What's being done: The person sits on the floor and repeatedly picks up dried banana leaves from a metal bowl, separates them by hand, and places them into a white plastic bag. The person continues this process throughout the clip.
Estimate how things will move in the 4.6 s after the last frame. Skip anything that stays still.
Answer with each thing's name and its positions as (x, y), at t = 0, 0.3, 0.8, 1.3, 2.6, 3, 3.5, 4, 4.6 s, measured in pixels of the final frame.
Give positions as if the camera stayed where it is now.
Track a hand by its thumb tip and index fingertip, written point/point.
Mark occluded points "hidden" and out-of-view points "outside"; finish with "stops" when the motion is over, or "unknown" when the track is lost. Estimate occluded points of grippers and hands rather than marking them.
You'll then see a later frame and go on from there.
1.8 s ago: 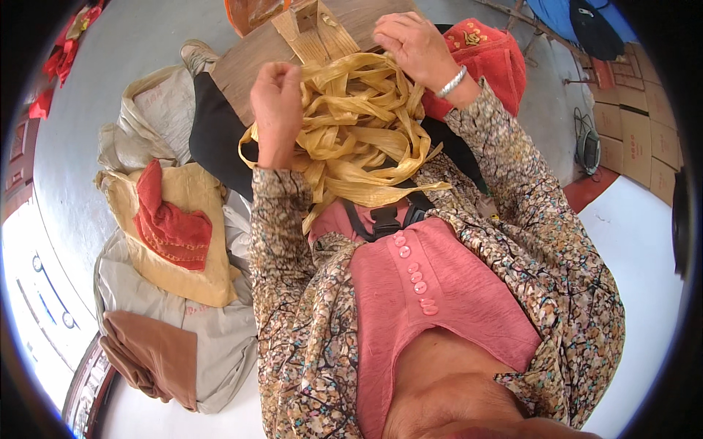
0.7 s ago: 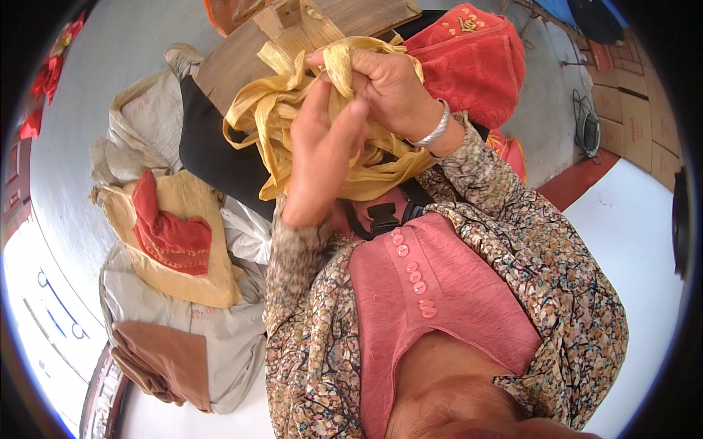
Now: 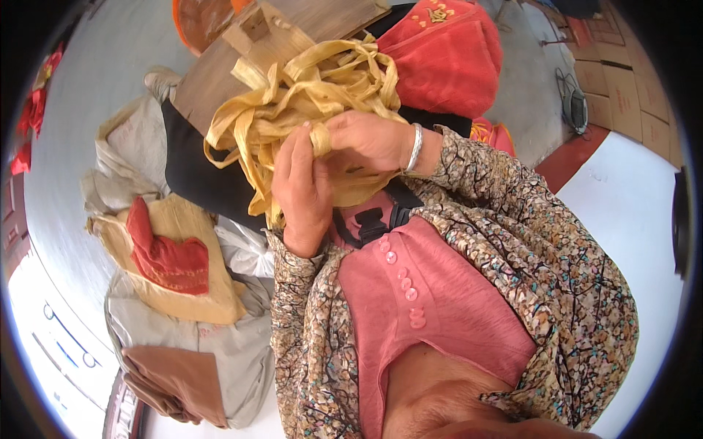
tangle of long yellow dried strips: (308, 110) (304, 124) (312, 128) (320, 130) (323, 128) (317, 145) (315, 143) (276, 156) (311, 128)
left hand: (315, 155)/(310, 124) (316, 122)/(305, 105) (298, 140)/(295, 130) (309, 142)/(304, 138) (254, 75)/(251, 79) (284, 117)/(280, 116) (295, 140)/(309, 149) (213, 148)/(239, 148) (313, 115)/(310, 103)
right hand: (316, 139)/(313, 154) (313, 124)/(309, 120) (315, 65)/(299, 63) (349, 117)/(354, 101) (341, 48)/(337, 44) (294, 104)/(290, 85) (265, 116)/(295, 92) (289, 257)/(260, 258) (304, 88)/(292, 78)

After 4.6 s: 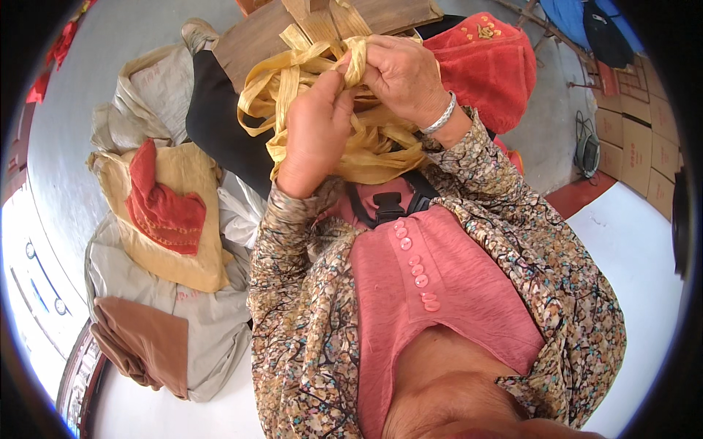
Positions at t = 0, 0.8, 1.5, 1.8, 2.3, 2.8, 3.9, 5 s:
tangle of long yellow dried strips: (349, 104) (358, 109) (353, 109) (355, 111) (359, 108) (362, 120) (386, 72) (345, 102)
left hand: (354, 93)/(354, 81) (352, 73)/(344, 71) (353, 112)/(351, 106) (339, 72)/(343, 66) (318, 26)/(317, 25) (337, 63)/(335, 63) (327, 134)/(342, 116) (347, 119)/(341, 81)
right hand: (353, 64)/(344, 52) (359, 79)/(353, 73) (377, 107)/(366, 91) (375, 57)/(371, 63) (358, 15)/(354, 11) (349, 53)/(353, 47) (368, 201)/(341, 210) (345, 100)/(326, 99)

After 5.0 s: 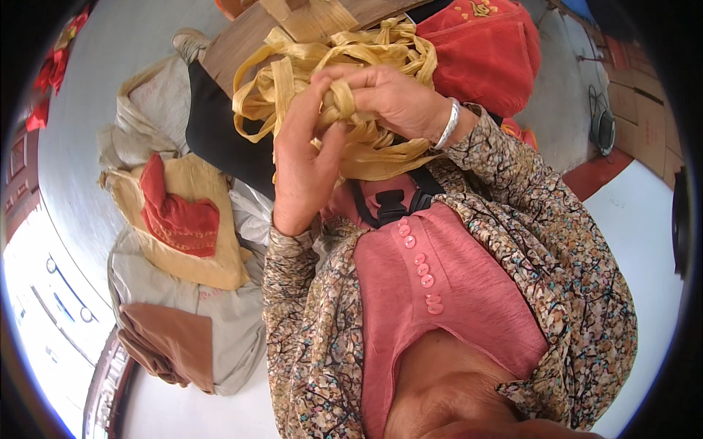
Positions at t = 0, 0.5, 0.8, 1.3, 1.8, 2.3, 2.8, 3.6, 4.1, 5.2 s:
tangle of long yellow dried strips: (335, 101) (338, 107) (338, 105) (350, 105) (349, 106) (354, 98) (354, 97) (357, 103) (358, 113) (364, 97)
left hand: (338, 118)/(327, 80) (311, 73)/(334, 66) (330, 122)/(323, 110) (350, 117)/(340, 106) (345, 129)/(344, 144) (351, 111)/(355, 127) (302, 36)/(308, 47) (294, 55)/(286, 53) (313, 99)/(311, 96) (341, 92)/(337, 76)
right hand: (335, 99)/(316, 100) (330, 47)/(320, 43) (375, 13)/(351, 4) (372, 105)/(393, 82) (387, 121)/(409, 99) (382, 77)/(386, 70) (344, 11)/(342, 10) (373, 28)/(357, 17) (367, 61)/(359, 52) (408, 75)/(424, 73)

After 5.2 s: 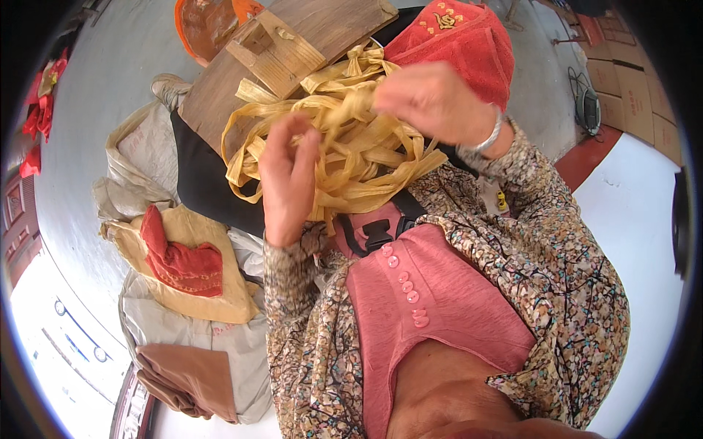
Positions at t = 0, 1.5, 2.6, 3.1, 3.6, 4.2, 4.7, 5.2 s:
tangle of long yellow dried strips: (341, 137) (330, 149) (283, 171) (370, 119) (316, 157) (301, 152) (297, 163) (304, 167)
left hand: (318, 134)/(313, 119) (331, 159)/(321, 131) (338, 237)/(321, 235) (238, 212)/(229, 185) (288, 156)/(289, 147) (324, 161)/(309, 131) (288, 164)/(312, 161) (311, 172)/(304, 159)
right hand: (378, 111)/(393, 105) (334, 102)/(335, 91) (310, 221)/(320, 204) (234, 227)/(232, 235) (290, 145)/(301, 134) (313, 155)/(302, 163) (299, 121)/(289, 125) (314, 171)/(302, 150)

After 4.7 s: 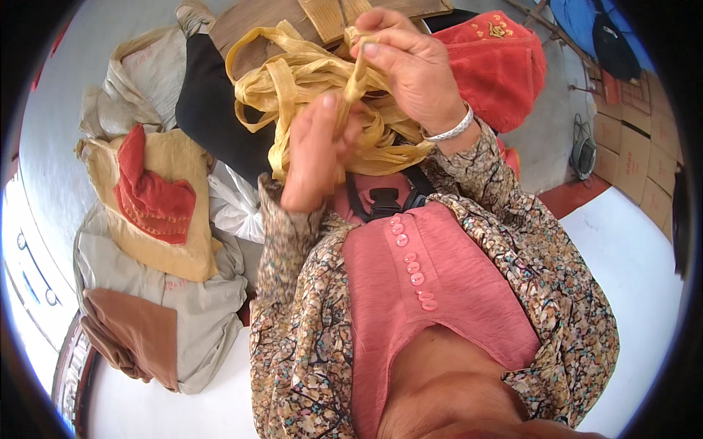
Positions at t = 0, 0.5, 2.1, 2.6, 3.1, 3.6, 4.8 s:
tangle of long yellow dried strips: (341, 97) (344, 104) (354, 118) (389, 83) (358, 111) (356, 95) (365, 107)
left hand: (331, 95)/(352, 101) (348, 112)/(347, 96) (334, 48)/(333, 47) (313, 225)/(316, 196) (365, 75)/(368, 61) (358, 91)/(363, 56) (346, 92)/(344, 89)
right hand: (362, 56)/(349, 57) (357, 108)/(348, 86) (365, 47)/(370, 35) (382, 280)/(370, 274) (358, 47)/(351, 33) (366, 74)/(352, 81) (385, 57)/(367, 29)

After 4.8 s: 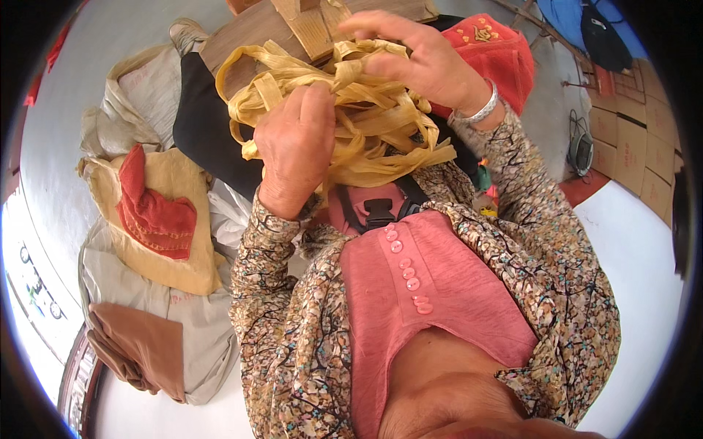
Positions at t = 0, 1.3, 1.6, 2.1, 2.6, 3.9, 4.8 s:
tangle of long yellow dried strips: (349, 112) (348, 115) (348, 130) (374, 108) (339, 119) (316, 115) (346, 113)
left hand: (330, 98)/(327, 95) (293, 34)/(286, 36) (334, 60)/(334, 68) (183, 200)/(202, 153) (341, 69)/(354, 55) (354, 90)/(342, 62) (345, 102)/(332, 105)
right hand: (365, 58)/(345, 32) (376, 22)/(371, 18) (323, 47)/(328, 41) (337, 316)/(307, 312) (347, 48)/(330, 33) (349, 85)/(335, 74) (375, 94)/(386, 83)

